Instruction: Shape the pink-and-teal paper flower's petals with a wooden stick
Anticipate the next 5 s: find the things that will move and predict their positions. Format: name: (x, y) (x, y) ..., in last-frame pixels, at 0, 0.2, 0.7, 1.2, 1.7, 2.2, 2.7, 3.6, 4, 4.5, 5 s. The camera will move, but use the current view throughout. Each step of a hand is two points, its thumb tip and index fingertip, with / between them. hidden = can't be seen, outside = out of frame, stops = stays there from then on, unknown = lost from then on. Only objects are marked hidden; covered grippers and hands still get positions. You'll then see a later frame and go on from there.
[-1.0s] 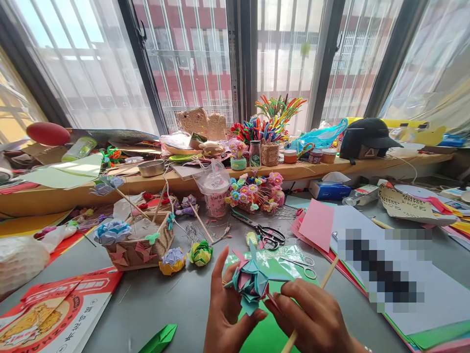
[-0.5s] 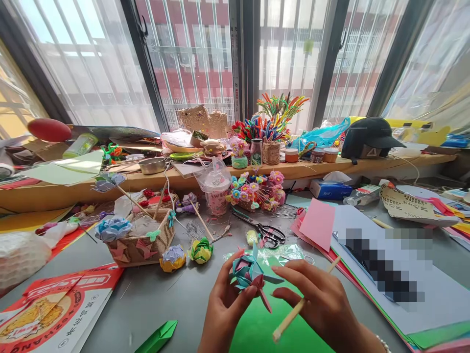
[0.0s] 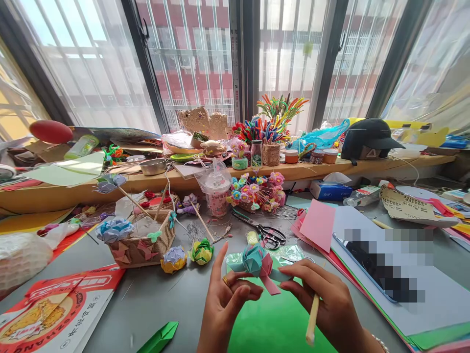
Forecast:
pink-and-teal paper flower: (256, 263) (256, 263) (249, 275) (255, 271) (261, 267) (259, 283) (259, 292) (261, 290) (268, 281) (269, 278) (263, 267)
wooden stick: (315, 308) (319, 303) (315, 302) (312, 293) (311, 270) (299, 294) (301, 287) (295, 291) (298, 298) (300, 300) (299, 315)
left hand: (247, 283)/(230, 247) (253, 283)/(246, 261) (260, 293)/(253, 260) unknown
right hand: (287, 284)/(281, 277) (288, 284)/(282, 275) (279, 302)/(270, 293) (286, 282)/(280, 266) (289, 263)/(284, 270) (277, 280)/(274, 292) (271, 288)/(269, 288) (274, 287)/(262, 290) (279, 285)/(265, 284) (278, 287)/(268, 285) (281, 290)/(267, 283)

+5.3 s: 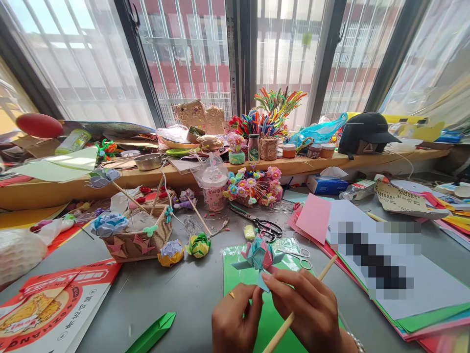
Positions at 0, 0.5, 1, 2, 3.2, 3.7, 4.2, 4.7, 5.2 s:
pink-and-teal paper flower: (258, 256) (257, 256) (247, 254) (250, 255) (247, 260) (245, 259) (246, 261) (248, 259) (249, 257)
wooden stick: (300, 308) (301, 307) (292, 307) (295, 300) (295, 301) (295, 299) (296, 297) (300, 294) (299, 294)
left hand: (258, 289)/(264, 300) (263, 284)/(263, 278) (258, 277)/(255, 273) (260, 281)/(256, 267) (262, 279)/(260, 277) (261, 278)/(255, 271) (265, 279)/(256, 274) (261, 277)/(262, 269) (262, 278)/(262, 268)
right hand: (276, 287)/(264, 279) (278, 291)/(262, 282) (269, 290)/(256, 274) (271, 293)/(261, 278) (274, 296)/(259, 281) (279, 299)/(260, 282) (275, 298)/(259, 286) (277, 305)/(259, 289) (275, 300)/(261, 288)

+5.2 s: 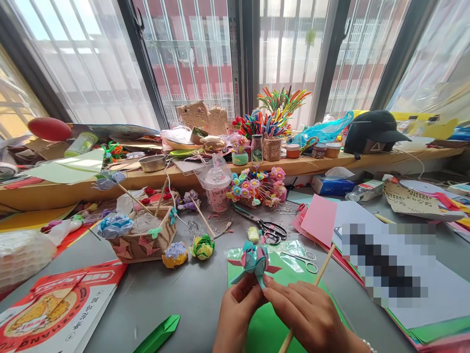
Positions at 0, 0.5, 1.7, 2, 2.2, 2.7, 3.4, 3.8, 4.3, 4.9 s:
left hand: (267, 283)/(267, 273) (262, 284)/(250, 284) (261, 284)/(257, 279) (263, 287)/(261, 283) (264, 287)/(261, 280) (265, 286)/(261, 278) (264, 285)/(253, 272) (264, 288)/(259, 275) (266, 290)/(262, 280) (265, 288)/(265, 280)
right hand: (282, 307)/(267, 294) (285, 310)/(268, 293) (282, 288)/(269, 277) (281, 288)/(268, 278) (280, 290)/(267, 277) (280, 291)/(265, 279) (279, 295)/(268, 280) (278, 297)/(266, 282) (278, 296)/(269, 284) (280, 290)/(271, 285)

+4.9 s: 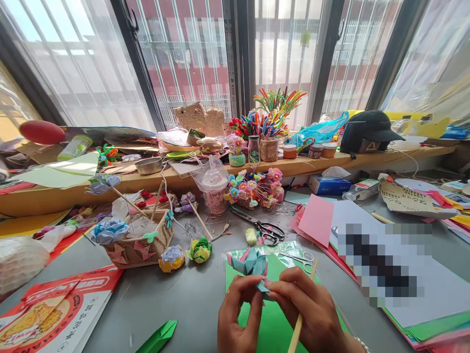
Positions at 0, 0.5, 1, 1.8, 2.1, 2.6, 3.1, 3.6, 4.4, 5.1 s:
pink-and-teal paper flower: (253, 265) (248, 262) (253, 263) (257, 266) (257, 265) (258, 265) (256, 263) (254, 275) (249, 272) (256, 278)
wooden stick: (303, 311) (301, 307) (303, 305) (291, 288) (294, 284) (291, 290) (295, 286) (299, 281) (292, 278) (286, 278)
left hand: (262, 291)/(262, 283) (253, 287)/(253, 280) (260, 292)/(259, 284) (254, 286)/(264, 280) (255, 289)/(265, 283) (258, 287)/(264, 281) (254, 286)/(258, 272) (251, 279)/(248, 254) (248, 286)/(256, 280) (254, 291)/(263, 287)
right hand: (276, 292)/(267, 287) (277, 292)/(264, 277) (278, 292)/(265, 282) (270, 279)/(266, 281) (271, 280)/(266, 285) (269, 287)/(264, 285) (276, 272)/(268, 278) (278, 276)/(276, 286) (266, 275)/(271, 287) (266, 283)/(275, 294)

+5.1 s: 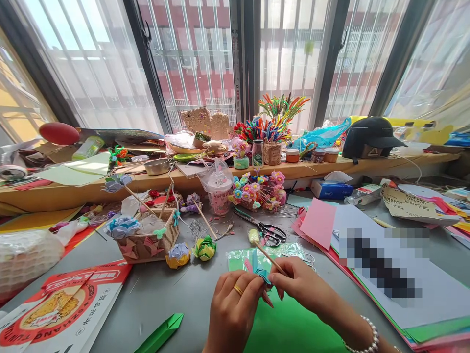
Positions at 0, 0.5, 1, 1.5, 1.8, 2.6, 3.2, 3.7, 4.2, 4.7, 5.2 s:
pink-and-teal paper flower: (259, 276) (272, 313) (274, 325) (273, 333) (272, 334) (272, 335) (268, 323) (265, 307) (266, 305) (268, 303) (271, 318)
wooden stick: (288, 277) (292, 276) (294, 283) (285, 287) (283, 290) (283, 291) (286, 287) (283, 281) (283, 285) (283, 280) (284, 285)
left hand: (257, 287)/(266, 284) (265, 294)/(267, 300) (266, 302)/(265, 306) (270, 311)/(267, 312) (269, 314)/(264, 316) (267, 318)/(260, 320) (258, 303)/(254, 308) (258, 290)/(257, 294) (256, 291)/(259, 294) (259, 287)/(260, 289) (259, 299)/(261, 298)
right hand: (269, 281)/(277, 291) (272, 289)/(268, 286) (268, 305)/(274, 297) (267, 313)/(277, 309) (267, 317)/(278, 312) (271, 320)/(273, 315) (266, 297)/(267, 300) (267, 285)/(265, 289) (275, 287)/(266, 289) (270, 282)/(265, 286) (268, 291)/(265, 294)

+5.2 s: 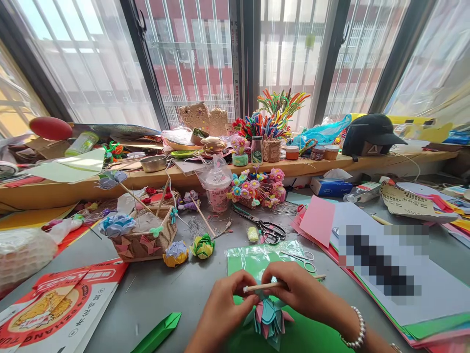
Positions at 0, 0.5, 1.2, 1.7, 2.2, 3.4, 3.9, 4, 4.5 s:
pink-and-teal paper flower: (269, 317) (267, 301) (263, 277) (262, 272) (264, 275) (261, 281) (259, 328) (257, 326) (252, 313)
wooden stick: (283, 283) (284, 279) (289, 292) (287, 288) (288, 291) (287, 291) (280, 298) (281, 299) (290, 302)
left hand: (257, 297)/(260, 297) (254, 287)/(257, 291) (248, 285)/(260, 281) (247, 284)/(259, 279) (249, 287)/(261, 277) (252, 293)/(258, 280) (257, 297)/(252, 299) (257, 292)/(251, 294) (252, 282)/(249, 285)
right hand: (267, 289)/(264, 292) (271, 280)/(264, 286) (277, 283)/(265, 280) (276, 284)/(262, 279) (280, 287)/(263, 280) (278, 291)/(262, 284) (265, 297)/(258, 299) (266, 295)/(259, 294) (272, 300)/(263, 296)

